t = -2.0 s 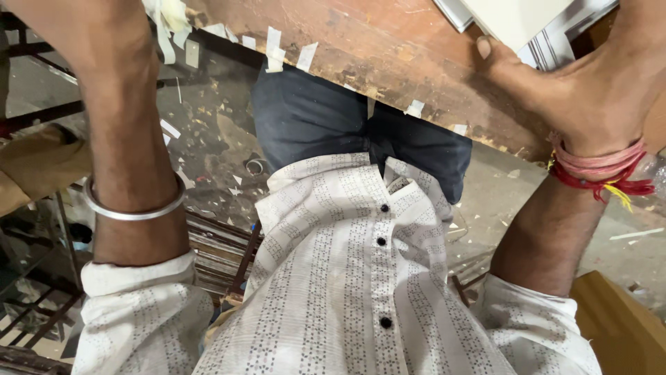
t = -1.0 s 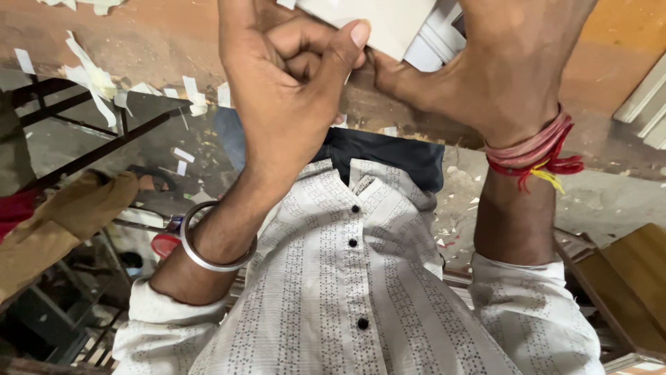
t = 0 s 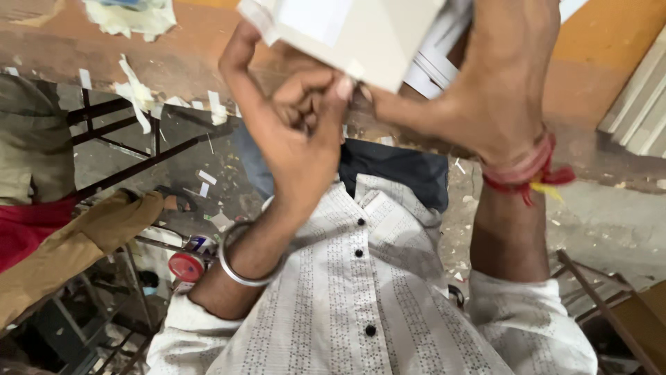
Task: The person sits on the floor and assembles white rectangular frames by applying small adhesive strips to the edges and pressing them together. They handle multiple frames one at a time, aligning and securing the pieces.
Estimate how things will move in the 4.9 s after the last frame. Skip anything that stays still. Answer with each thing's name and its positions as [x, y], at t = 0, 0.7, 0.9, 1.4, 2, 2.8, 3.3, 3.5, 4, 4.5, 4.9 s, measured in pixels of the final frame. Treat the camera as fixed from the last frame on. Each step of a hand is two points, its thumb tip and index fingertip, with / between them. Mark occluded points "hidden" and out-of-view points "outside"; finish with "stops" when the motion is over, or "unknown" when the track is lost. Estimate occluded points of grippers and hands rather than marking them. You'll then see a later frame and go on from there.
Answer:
cardboard box frame with window: [354, 29] [265, 193] [273, 213] outside [399, 5] [409, 18] [407, 31] [408, 32] [409, 30] [414, 38] [410, 60]
white tape strip: [258, 17] [97, 162] [67, 4] [263, 101] outside outside [279, 14] [363, 69] [366, 55] [370, 59] hidden
left hand: [337, 79]/[261, 39] [228, 191]/[101, 183] [206, 117]/[52, 43] [300, 130]/[242, 78] [312, 35]/outside [318, 30]/outside [313, 47]/[271, 9] [354, 75]/[355, 79] [361, 58]/[357, 75] [361, 70]/[363, 73] [360, 114]/[370, 94]
right hand: [388, 83]/outside [350, 252]/[319, 106] [365, 258]/[324, 124] outside [391, 78]/[423, 17] [404, 89]/[424, 62] [408, 85]/[419, 33] [413, 87]/[416, 35] [423, 87]/[425, 36] [423, 86]/[430, 39] [398, 122]/[422, 73]

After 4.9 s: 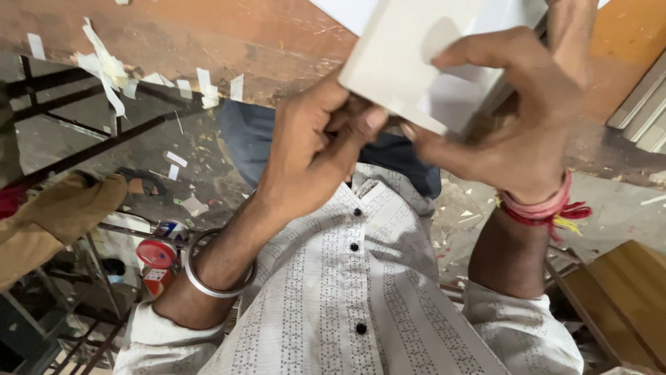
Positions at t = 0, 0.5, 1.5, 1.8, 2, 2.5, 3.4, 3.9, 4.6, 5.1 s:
cardboard box frame with window: [437, 57] [411, 96] [377, 72] [375, 52] [381, 60] [414, 69] [355, 23] [490, 90] outside outside
white tape strip: hidden hidden hidden hidden hidden [347, 75] [304, 44] hidden hidden hidden
left hand: [378, 113]/[389, 91] [383, 174]/[377, 143] [326, 50]/[304, 20] [256, 12]/outside outside [243, 22]/[268, 31] [222, 36]/[245, 39] [234, 33]/[251, 36] [239, 40]/[248, 43] [238, 46]/[243, 49]
right hand: [417, 123]/[452, 72] [417, 210]/[438, 115] [394, 150]/[442, 101] [389, 129]/[401, 83] [381, 115]/[394, 94] [434, 118]/[451, 87] [414, 104]/[412, 89] [519, 168]/[550, 152] outside outside

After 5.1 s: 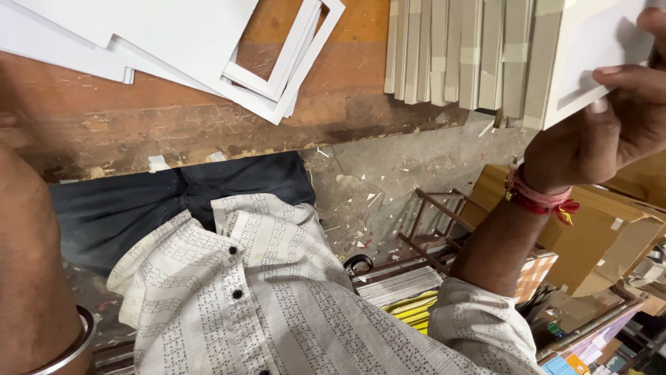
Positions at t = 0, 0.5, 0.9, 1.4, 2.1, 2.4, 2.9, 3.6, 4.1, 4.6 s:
cardboard box frame with window: [595, 57] hidden hidden hidden hidden hidden hidden hidden [568, 19] [568, 19]
white die-cut card with window: [203, 42] [203, 42] [203, 42] [215, 54] [100, 168] [161, 186] [142, 193] outside hidden hidden
left hand: [21, 128]/[34, 129] outside outside [113, 121]/[52, 100] [89, 174]/outside [142, 197]/[129, 139] [149, 160]/[55, 128] [29, 232]/outside [17, 113]/outside [29, 96]/outside

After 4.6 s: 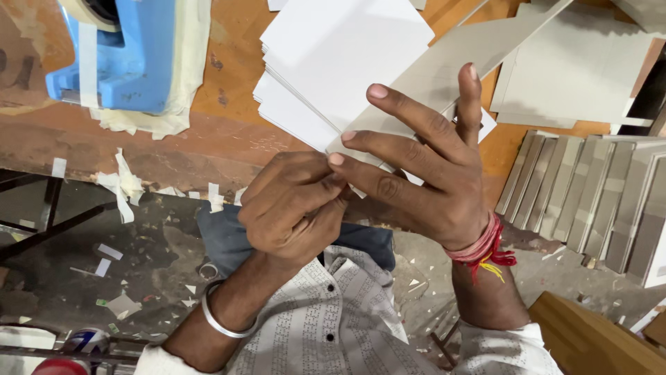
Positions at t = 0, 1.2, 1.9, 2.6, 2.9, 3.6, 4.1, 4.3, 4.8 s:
white die-cut card with window: [437, 83] [423, 108] [429, 110] [428, 114] [424, 124] [411, 127] [407, 132] stops
white tape strip: [88, 65] [91, 96] outside [219, 183] [318, 160] [310, 132] [334, 111] [338, 110] [284, 130]
short white tape strip: hidden hidden [85, 75] [288, 222] [364, 205] [366, 188] hidden hidden hidden
left hand: [344, 172]/[337, 179] [96, 149]/[91, 156] [74, 106]/outside [277, 222]/[203, 182] [357, 206]/[313, 159] [353, 181]/[308, 135] [367, 197]/[316, 124] [370, 168]/[324, 115] [319, 160]/[288, 133]
right hand: [331, 198]/[333, 162] [367, 167]/[350, 178] [367, 167]/[349, 174] [352, 171]/[339, 166] [339, 212]/[342, 171] [353, 183]/[345, 148] [370, 162]/[368, 123] [378, 151]/[370, 117] [390, 148]/[370, 122]

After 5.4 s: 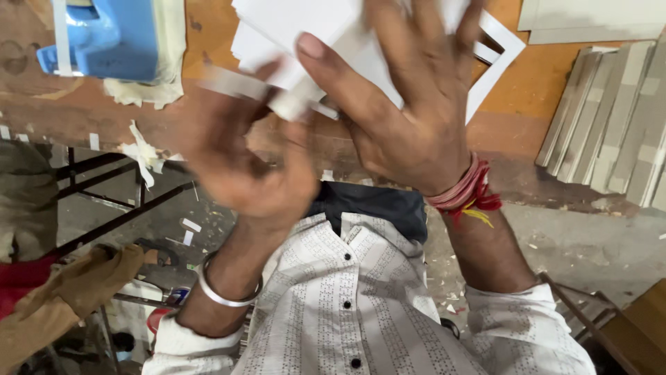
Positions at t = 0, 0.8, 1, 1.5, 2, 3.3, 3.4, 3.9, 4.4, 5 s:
white die-cut card with window: [338, 52] [372, 66] [369, 65] [367, 71] [370, 70] [369, 67] [365, 68] [358, 75] [379, 76] [350, 58]
white tape strip: [234, 83] [262, 115] [230, 116] [300, 169] [337, 195] [335, 121] hidden hidden hidden hidden
left hand: [292, 107]/[203, 78] [300, 140]/[250, 109] [315, 152]/[236, 114] [319, 168]/[276, 137] [322, 168]/[254, 84] [331, 125]/[274, 57] [336, 133]/[273, 53] [317, 92]/[258, 44] [373, 133]/[289, 68] [382, 154]/[392, 127]
right hand: [347, 101]/[329, 58] [328, 163]/[327, 62] [324, 150]/[330, 61] [322, 143]/[330, 59] [318, 146]/[336, 61] [326, 134]/[337, 51] [321, 127]/[339, 48] [327, 121]/[358, 24] [335, 111]/[373, 28] [407, 79]/[428, 1]

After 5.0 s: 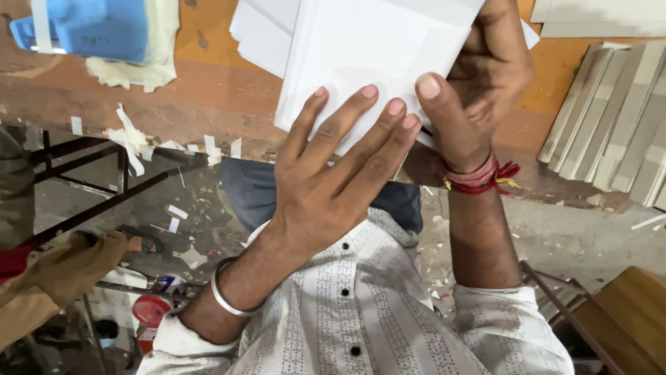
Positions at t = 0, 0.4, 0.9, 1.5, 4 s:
white die-cut card with window: [375, 57] [366, 98] [369, 36] [359, 37] [349, 60]
left hand: [399, 155]/[413, 129] [398, 159]/[407, 127] [392, 92]/[393, 64] [285, 79]/[266, 51] [46, 76]/[4, 98]
right hand: [432, 82]/[456, 6] [428, 51]/[440, 20] [375, 44]/[375, 30] [345, 98]/[345, 77] [351, 106]/[344, 82]

